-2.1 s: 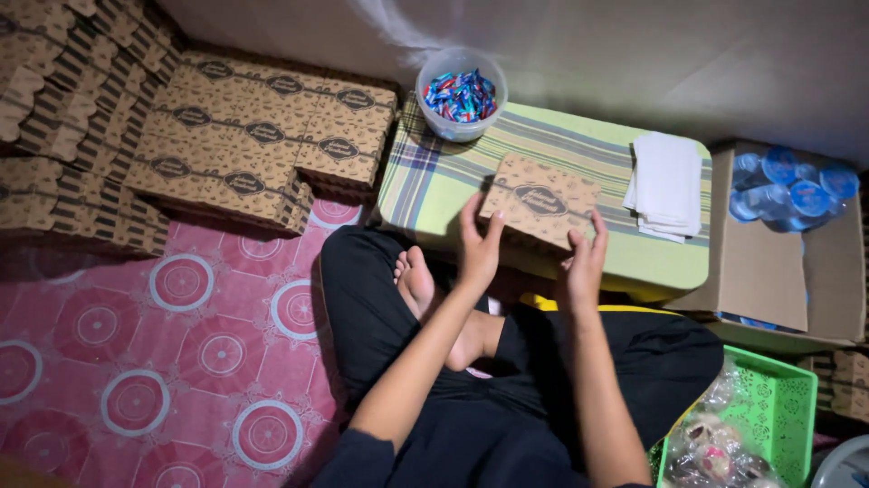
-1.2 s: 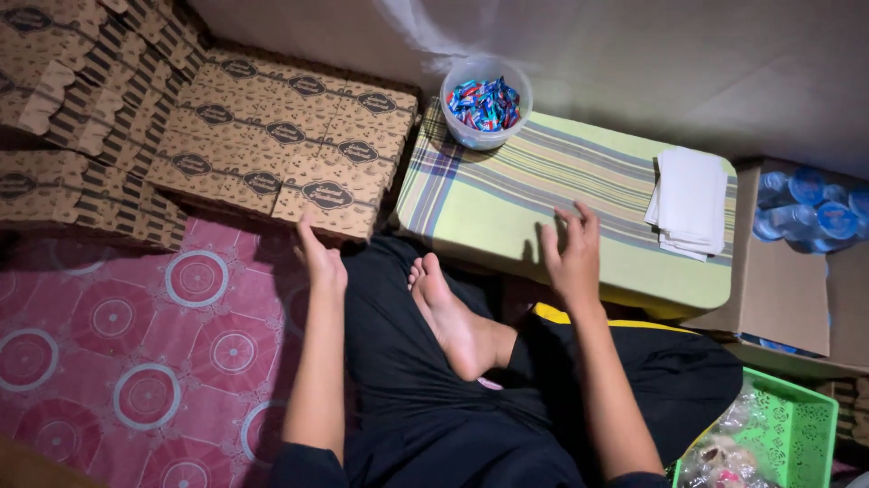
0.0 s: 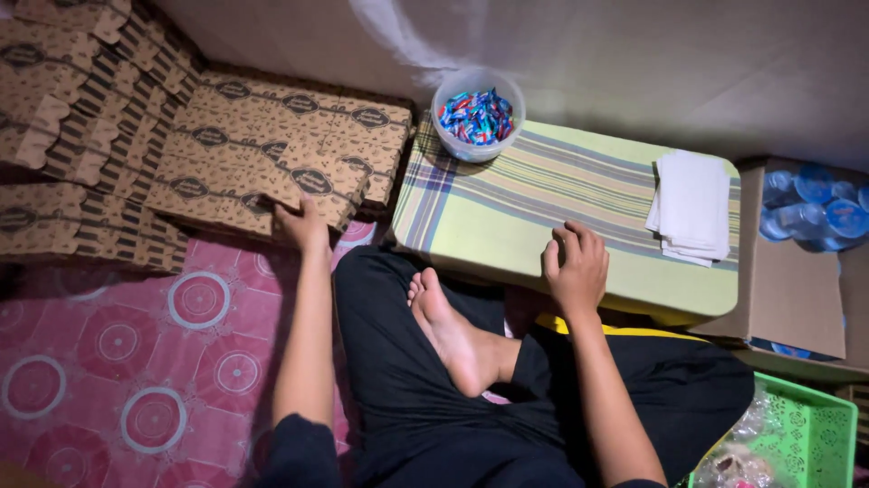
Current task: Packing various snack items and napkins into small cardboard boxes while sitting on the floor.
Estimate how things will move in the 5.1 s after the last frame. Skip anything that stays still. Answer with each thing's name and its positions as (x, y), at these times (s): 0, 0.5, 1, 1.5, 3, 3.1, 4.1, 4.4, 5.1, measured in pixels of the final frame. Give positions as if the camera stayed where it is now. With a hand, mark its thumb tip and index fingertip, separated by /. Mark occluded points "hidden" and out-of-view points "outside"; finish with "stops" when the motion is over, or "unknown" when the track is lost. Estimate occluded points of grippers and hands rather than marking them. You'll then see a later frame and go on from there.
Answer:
patterned brown cardboard snack box: (312, 183) (311, 164) (278, 116) (241, 82) (245, 60) stops
left hand: (302, 195)/(271, 204) (347, 200)/(317, 177) (310, 152)/(280, 129) (265, 112)/(234, 96) (450, 207)/(449, 188) (485, 215)/(481, 194) (494, 215)/(488, 191) stops
right hand: (553, 242)/(557, 233) (552, 243)/(556, 232) (553, 242)/(557, 230) (553, 242)/(559, 227) (560, 241)/(566, 226) (560, 239)/(565, 225) (558, 252)/(562, 236) (657, 286)/(656, 272) outside

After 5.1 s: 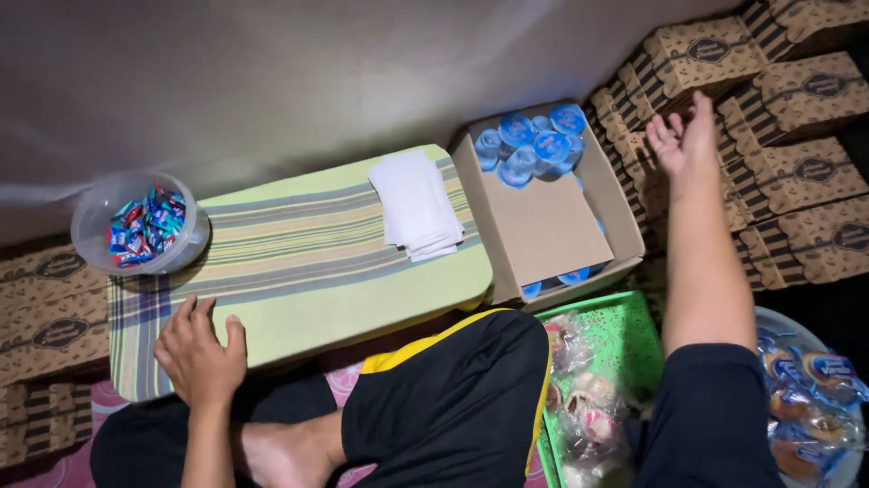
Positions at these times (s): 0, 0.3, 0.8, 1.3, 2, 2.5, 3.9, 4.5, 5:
patterned brown cardboard snack box: (702, 58) (702, 58) (706, 55) (636, 88) (325, 280) (295, 279) (293, 286) (285, 282) (293, 278)
left hand: (233, 321)/(209, 303) (232, 320)/(209, 302) (235, 321)/(213, 304) (238, 322)/(214, 302) (224, 328)/(204, 312) (221, 330)/(206, 317) (243, 330)/(247, 319) (188, 270)/(190, 241) (268, 299)/(243, 250)
right hand: (702, 96)/(691, 105) (698, 79)/(685, 96) (694, 83)/(685, 86) (614, 135)/(615, 139) (295, 335)/(316, 335) (358, 312)/(370, 302) (359, 309)/(367, 275) (364, 302)/(370, 272) (375, 286)/(386, 253)

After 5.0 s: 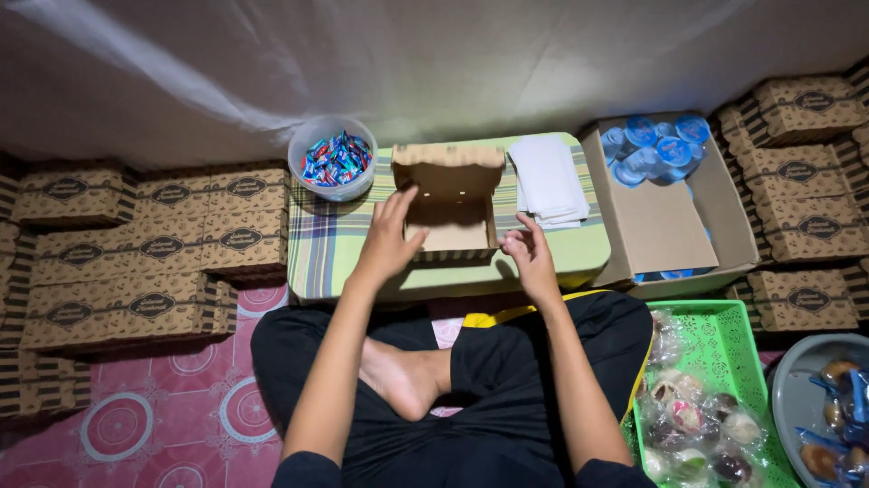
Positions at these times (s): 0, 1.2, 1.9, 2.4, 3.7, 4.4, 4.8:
patterned brown cardboard snack box: (449, 217) (441, 217) (429, 214) stops
white paper napkin: (549, 176) (549, 176) (549, 176) (544, 170) (482, 250) (445, 258) (451, 257)
left hand: (424, 233)/(416, 187) (430, 256)/(424, 197) (407, 236)/(384, 195) (401, 236)/(391, 213) (457, 265)/(468, 253) (467, 272)/(452, 280) (452, 268)/(440, 272)
right hand: (509, 239)/(520, 214) (463, 195)/(467, 159) (504, 200)/(503, 178) (530, 204)/(537, 199) (537, 258)/(521, 255) (451, 297)/(463, 262) (475, 275)/(473, 268)

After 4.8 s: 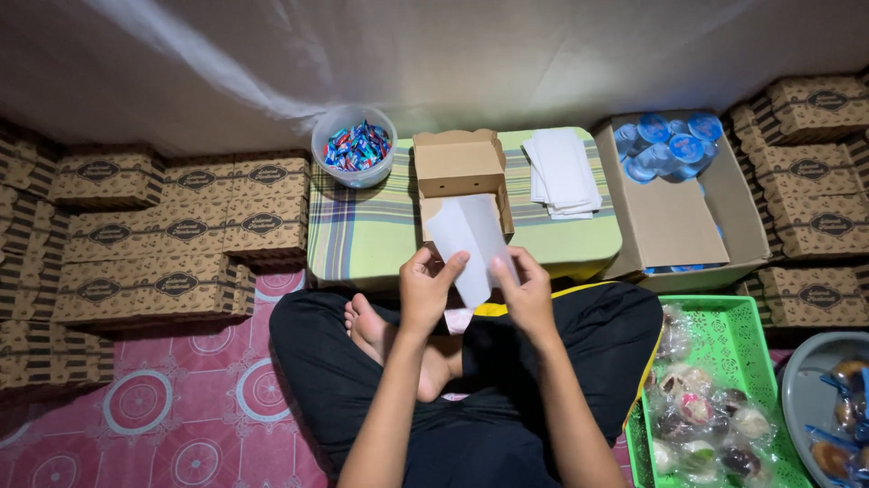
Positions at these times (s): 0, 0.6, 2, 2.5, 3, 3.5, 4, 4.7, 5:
white paper napkin: (470, 244) (462, 231) (448, 200) (449, 199) (447, 199) (449, 206) (446, 205) (440, 209) (434, 211)
left hand: (472, 252)/(459, 257) (439, 247)/(436, 259) (479, 244)/(471, 224) (479, 246)/(464, 229) (475, 247)/(462, 232) (476, 250)/(464, 240) stops
right hand: (493, 262)/(490, 255) (506, 233)/(507, 228) (481, 184)/(478, 175) (478, 187)/(475, 177) (473, 187)/(474, 178) (473, 191)/(473, 182) (476, 216)/(476, 210) (465, 211)/(459, 197) (452, 210)/(438, 202)

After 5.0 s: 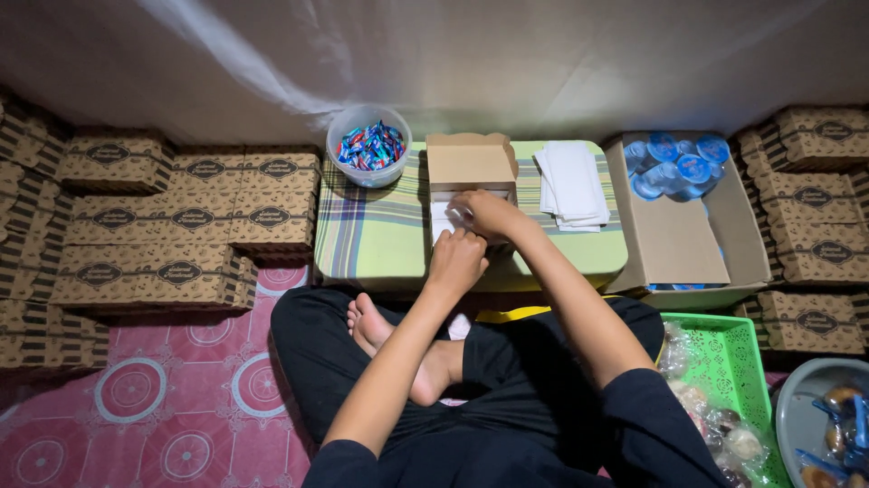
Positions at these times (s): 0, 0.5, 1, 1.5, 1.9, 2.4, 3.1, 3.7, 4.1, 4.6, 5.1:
white paper napkin: (448, 218) (455, 217) (459, 215) (454, 215) (467, 216) (486, 215) stops
clear water cup with blue lid: (650, 183) (650, 183) (650, 183) (650, 183) (650, 183) (650, 183) (650, 183) (650, 183) (644, 190) (648, 219) (642, 215)
left hand: (483, 257)/(474, 251) (471, 248)/(471, 256) (470, 254)/(471, 260) (470, 254)/(471, 258) (492, 246)/(487, 243) (443, 221)/(435, 208) (434, 225)/(435, 212) (430, 225)/(431, 215) (430, 223)/(430, 213) (430, 223)/(429, 214) (438, 228)/(437, 214)
right hand: (465, 218)/(452, 210) (480, 212)/(486, 202) (447, 214)/(438, 202) (474, 220)/(477, 198) (502, 195)/(504, 193) (518, 216)/(521, 208) (522, 216)/(518, 209) (645, 198)/(668, 168) (638, 197)/(656, 176) (640, 222)/(662, 211) (610, 221)/(652, 215)

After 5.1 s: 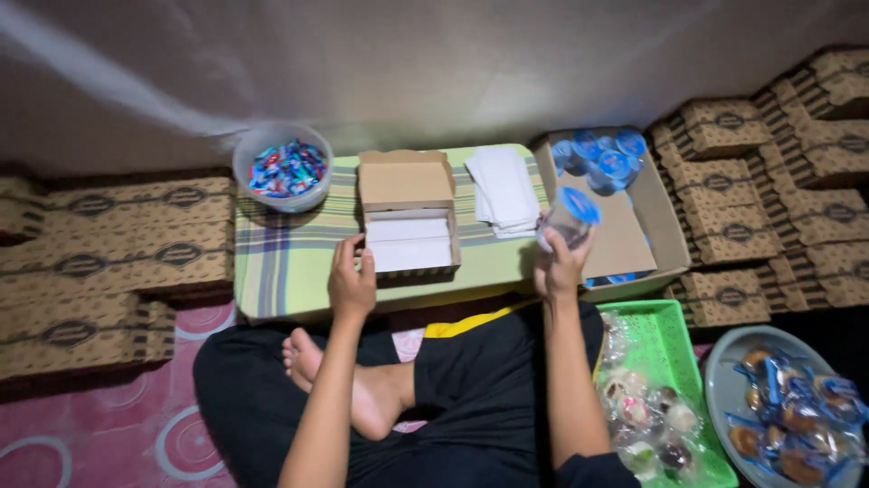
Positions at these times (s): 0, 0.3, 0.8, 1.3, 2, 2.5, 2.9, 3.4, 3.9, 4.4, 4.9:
clear water cup with blue lid: (569, 218) (496, 239) (451, 230) (434, 239) (384, 234) (379, 234) (378, 234) (377, 237) stops
right hand: (541, 224)/(579, 214) (463, 248)/(508, 212) (431, 256)/(460, 222) (411, 250)/(453, 223) (374, 230)/(403, 211) (367, 233)/(395, 222) (370, 239)/(395, 220) (369, 252)/(390, 220) (371, 255)/(391, 214) (390, 239)/(406, 211) (451, 216)/(450, 216)

